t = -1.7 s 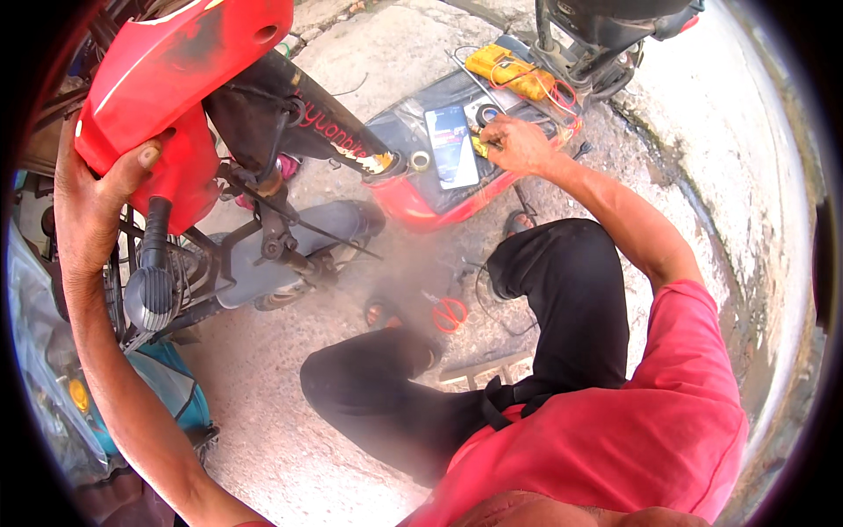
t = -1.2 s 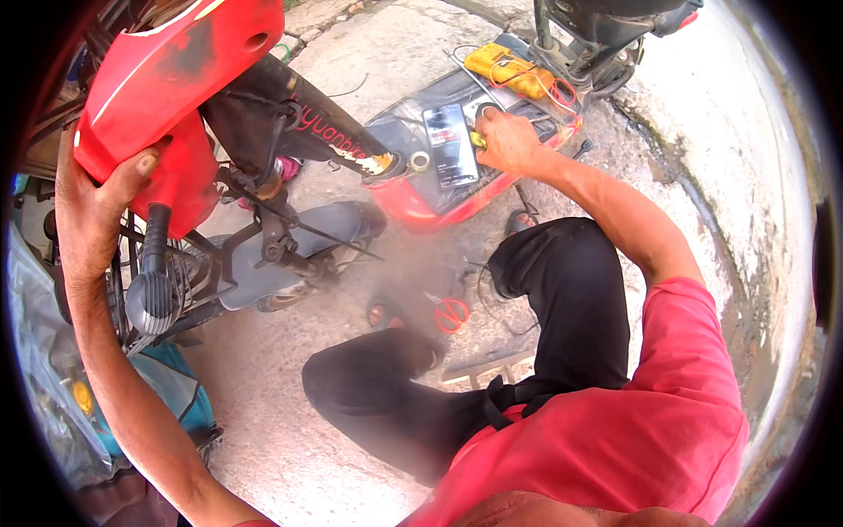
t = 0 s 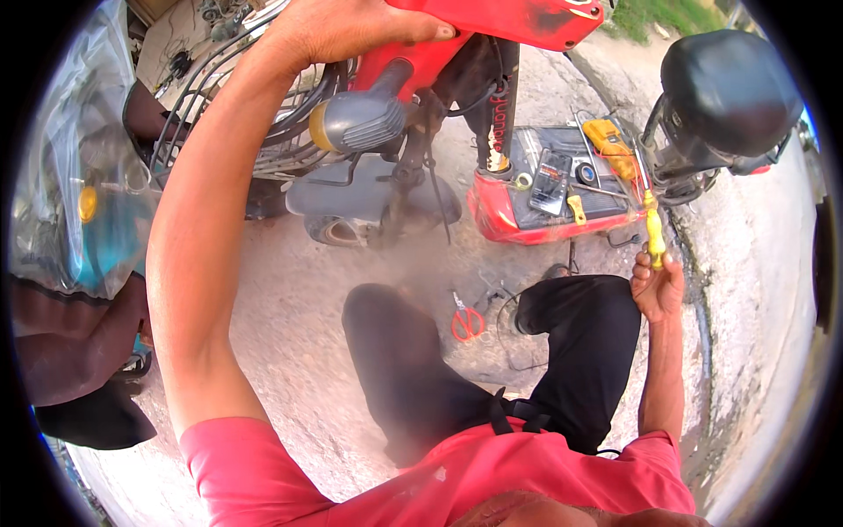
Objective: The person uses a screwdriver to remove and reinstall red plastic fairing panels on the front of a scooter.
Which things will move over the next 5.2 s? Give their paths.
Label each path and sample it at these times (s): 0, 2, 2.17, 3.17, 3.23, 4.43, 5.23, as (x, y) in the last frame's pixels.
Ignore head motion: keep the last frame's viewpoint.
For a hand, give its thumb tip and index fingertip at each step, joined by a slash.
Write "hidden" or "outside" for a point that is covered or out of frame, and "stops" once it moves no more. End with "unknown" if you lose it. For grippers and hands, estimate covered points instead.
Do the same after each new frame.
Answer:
yellow-handled screwdriver: (652, 219) (599, 192) (587, 189) (600, 251) (600, 252) (595, 249) (593, 245)
red plastic fairing panel: (461, 26) (402, 47) (390, 38) (417, 9) (416, 9) (406, 4) (407, 3)
left hand: (437, 31)/outside (411, 26)/outside (390, 15)/outside (407, 17)/outside (403, 16)/outside (380, 12)/outside (381, 14)/outside
right hand: (667, 255)/(648, 245) (596, 211)/(598, 207) (592, 208)/(597, 198) (598, 265)/(599, 257) (598, 264)/(599, 257) (595, 257)/(595, 252) (593, 255)/(593, 250)

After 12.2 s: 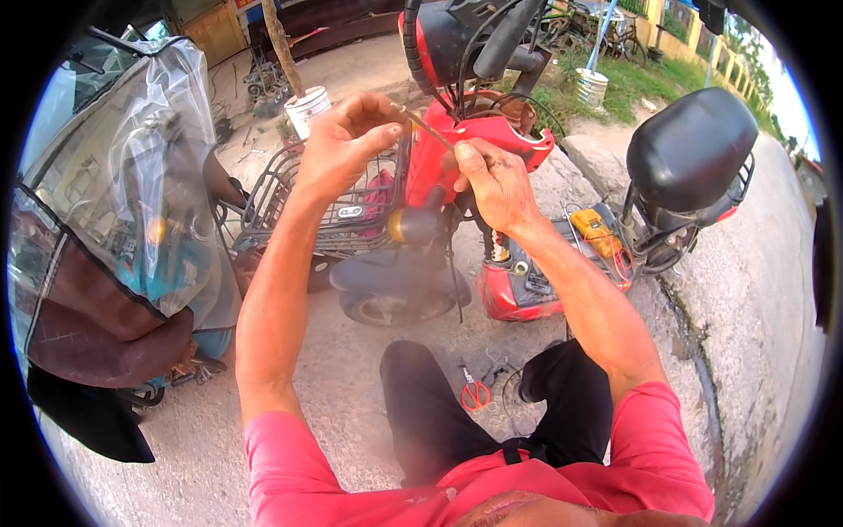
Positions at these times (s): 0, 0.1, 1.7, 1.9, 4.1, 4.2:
yellow-handled screwdriver: (437, 136) (437, 137) (491, 193) (514, 243) (479, 274) (478, 275)
red plastic fairing panel: (474, 140) (474, 140) (475, 149) (474, 150) (471, 167) (470, 169)
left hand: (397, 129)/(395, 110) (413, 140)/(403, 108) (452, 172)/(449, 111) (451, 171)/(450, 108) (452, 172)/(438, 100) (450, 171)/(437, 98)
right hand: (461, 145)/(457, 168) (461, 146)/(453, 165) (497, 169)/(479, 199) (518, 219)/(501, 247) (482, 240)/(453, 263) (480, 238)/(450, 262)

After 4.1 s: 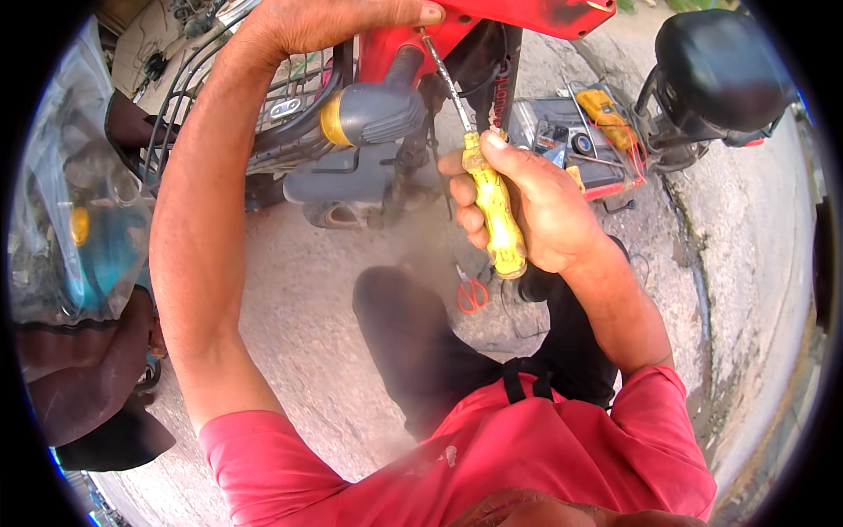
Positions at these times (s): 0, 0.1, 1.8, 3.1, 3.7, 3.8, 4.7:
yellow-handled screwdriver: (487, 184) (486, 188) (467, 184) (450, 188) (457, 185) (446, 187) (458, 177)
red plastic fairing panel: (468, 16) (465, 20) hidden (395, 58) (395, 54) (390, 56) (398, 48)
right hand: (490, 133)/(443, 167) (489, 130)/(439, 166) (471, 97)/(411, 135) (475, 116)/(414, 141) (483, 118)/(429, 140) (475, 124)/(418, 146) (480, 134)/(413, 145)

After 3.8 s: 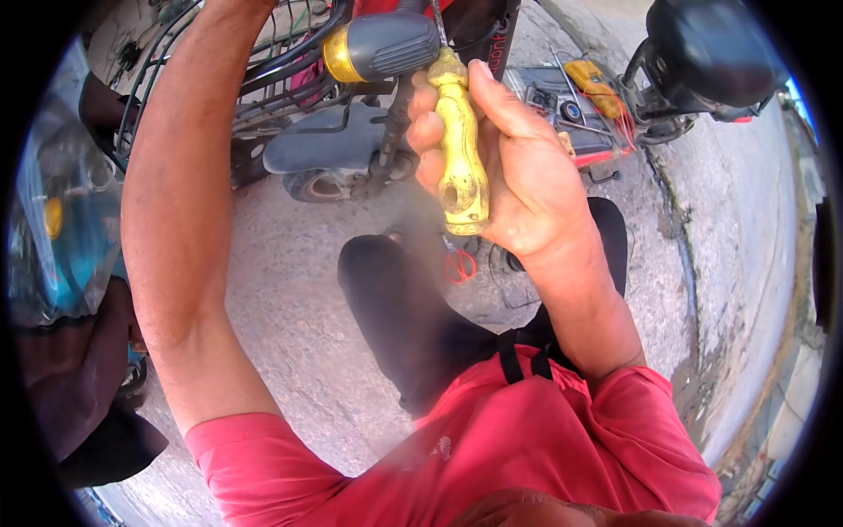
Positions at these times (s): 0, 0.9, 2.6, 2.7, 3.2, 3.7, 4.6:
yellow-handled screwdriver: (457, 128) (469, 119) (448, 117) (441, 119) (439, 100) (386, 152) (382, 243)
red plastic fairing panel: (389, 7) outside outside outside outside outside (331, 166)
right hand: (488, 65)/(428, 84) (491, 76)/(420, 84) (474, 71)/(413, 87) (466, 72)/(408, 94) (450, 52)/(402, 69) outside outside

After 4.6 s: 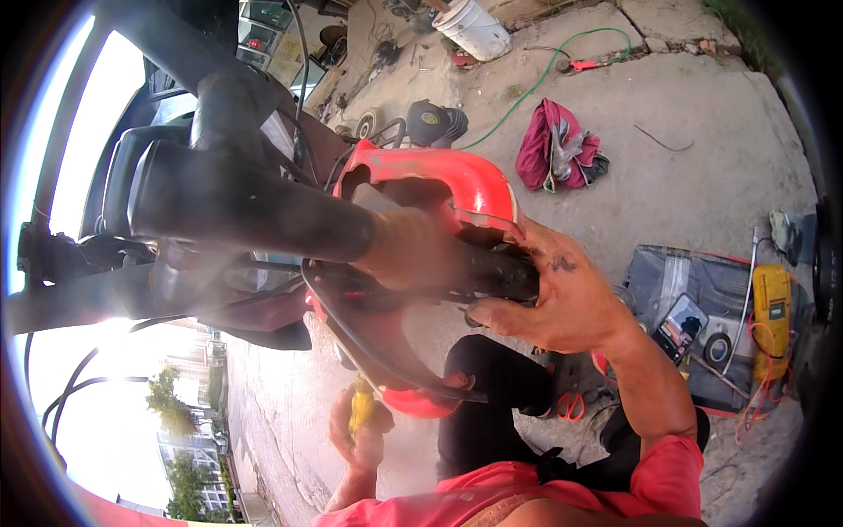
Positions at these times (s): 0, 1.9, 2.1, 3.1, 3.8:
red plastic fairing panel: (375, 353) (416, 335) (415, 338) (418, 364) (405, 379)
right hand: (477, 308)/(472, 240) (434, 358)/(401, 291) (433, 365)/(403, 309) (437, 349)/(407, 293) (460, 387)/(437, 334)

